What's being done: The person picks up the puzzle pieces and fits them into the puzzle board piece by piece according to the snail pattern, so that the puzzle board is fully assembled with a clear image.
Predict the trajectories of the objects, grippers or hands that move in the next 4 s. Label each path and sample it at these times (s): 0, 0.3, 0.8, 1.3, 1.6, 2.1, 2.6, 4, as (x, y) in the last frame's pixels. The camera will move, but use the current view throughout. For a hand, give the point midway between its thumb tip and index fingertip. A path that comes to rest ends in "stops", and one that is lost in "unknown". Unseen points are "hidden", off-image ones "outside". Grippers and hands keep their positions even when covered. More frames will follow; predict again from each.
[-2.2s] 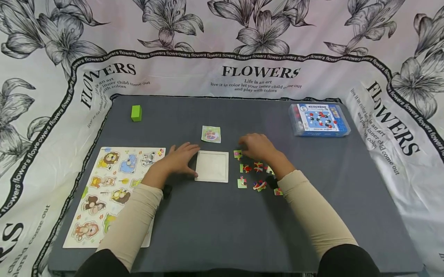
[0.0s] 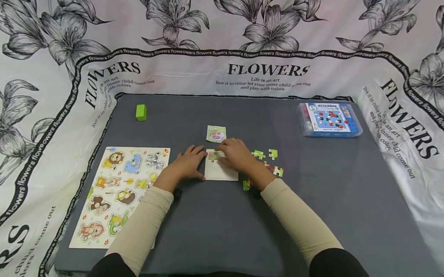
green edge puzzle piece: (259, 155) (259, 155) (257, 154) (234, 152) (222, 155) stops
right hand: (221, 155) (252, 152) (261, 156) (238, 154) (226, 156) (224, 158) (237, 153) (268, 152)

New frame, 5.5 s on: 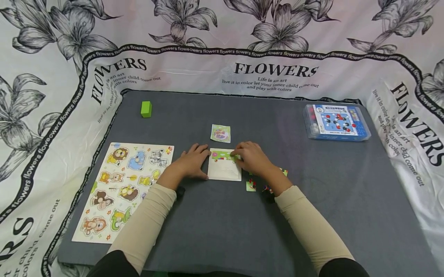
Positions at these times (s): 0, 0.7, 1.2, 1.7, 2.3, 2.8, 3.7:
green and red edge puzzle piece: hidden (255, 170) (250, 167) (224, 166) (215, 164) stops
right hand: (236, 158) (257, 171) (253, 169) (229, 166) (219, 164) stops

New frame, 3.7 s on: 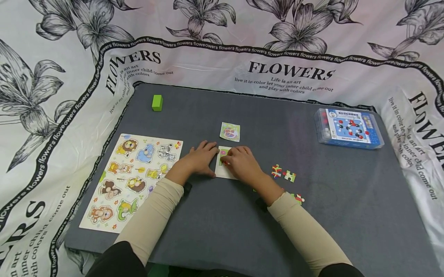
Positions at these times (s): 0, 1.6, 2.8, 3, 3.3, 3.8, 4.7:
red multicolored interior puzzle piece: (277, 171) (277, 171) (247, 163) (237, 163) (233, 163) stops
right hand: (228, 162) (277, 171) (251, 164) (241, 164) (237, 165) (236, 164) (254, 164)

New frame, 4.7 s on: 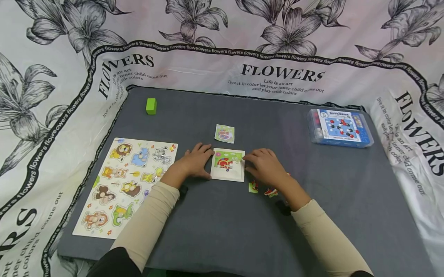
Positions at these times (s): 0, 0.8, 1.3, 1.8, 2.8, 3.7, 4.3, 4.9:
green and cream edge puzzle piece: hidden (285, 174) (280, 171) (251, 165) (237, 165) stops
right hand: (248, 165) (288, 175) (284, 172) (255, 166) (240, 166) (252, 175) (256, 186) (255, 184)

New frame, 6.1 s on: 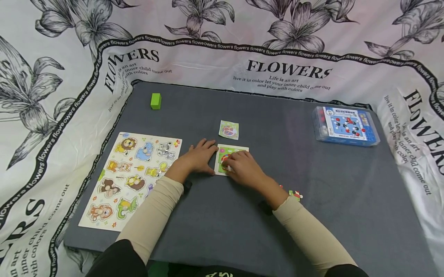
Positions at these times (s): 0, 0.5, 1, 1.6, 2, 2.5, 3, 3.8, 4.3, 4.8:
red striped edge puzzle piece: (279, 188) (279, 188) (279, 188) (280, 187) (281, 186) (280, 186) (277, 187) (273, 185) (271, 183) (240, 170)
right hand: (228, 169) (226, 168) (229, 169) (254, 175) (274, 183) (277, 186) (275, 186) (273, 186) (274, 185) (245, 172)

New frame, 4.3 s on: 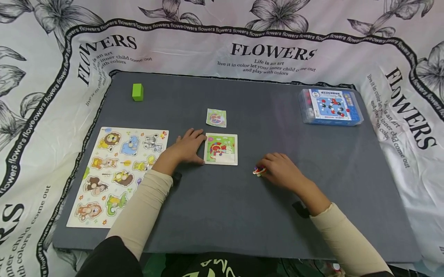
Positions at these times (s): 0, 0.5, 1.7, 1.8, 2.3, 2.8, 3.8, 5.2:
red striped edge puzzle piece: (259, 170) (229, 159) (219, 156) stops
green and red corner puzzle piece: (284, 180) (284, 180) (284, 180) (284, 180) (284, 180) (284, 180) (285, 179) (254, 168)
right hand: (262, 171) (234, 160) (222, 157) (222, 157) (221, 158) (222, 162) (285, 172) (255, 167)

